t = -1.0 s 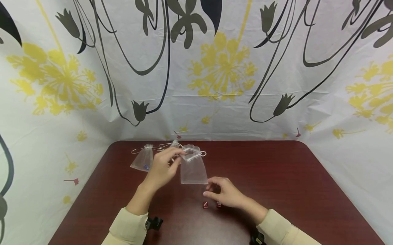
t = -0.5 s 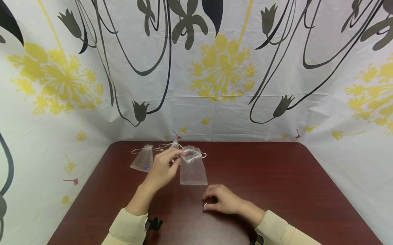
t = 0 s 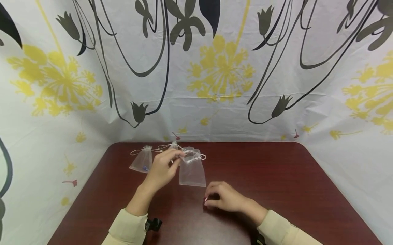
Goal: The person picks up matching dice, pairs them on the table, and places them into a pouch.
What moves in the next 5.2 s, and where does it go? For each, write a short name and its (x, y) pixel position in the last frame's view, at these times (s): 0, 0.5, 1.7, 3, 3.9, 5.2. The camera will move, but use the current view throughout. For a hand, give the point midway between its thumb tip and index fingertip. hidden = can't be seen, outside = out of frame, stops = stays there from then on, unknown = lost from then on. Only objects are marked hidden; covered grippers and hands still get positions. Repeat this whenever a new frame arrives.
sheer white drawstring pouch: (192, 169) (191, 170) (201, 175) (191, 172) stops
red die: (206, 199) (215, 172) (200, 152) (193, 184) (192, 185) (194, 187)
red die: (218, 205) (218, 205) (218, 205) (218, 205) (218, 205) (219, 184)
left hand: (186, 158) (187, 159) (199, 162) (191, 162) stops
right hand: (208, 202) (216, 176) (202, 155) (224, 164) (218, 191) (221, 187)

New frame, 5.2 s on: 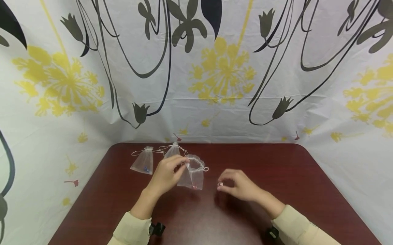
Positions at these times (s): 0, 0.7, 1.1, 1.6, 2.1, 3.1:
sheer white drawstring pouch: (193, 174) (197, 172) (201, 174) (201, 174) (200, 170) (203, 162)
red die: (195, 187) (198, 186) (202, 187) (202, 187) (203, 184) (207, 170)
red die: (220, 184) (220, 157) (209, 156) (204, 169) (198, 182) (203, 171)
left hand: (192, 164) (195, 163) (200, 164) (201, 163) (199, 160) (183, 149)
right hand: (221, 187) (222, 160) (210, 158) (205, 159) (213, 167) (232, 155)

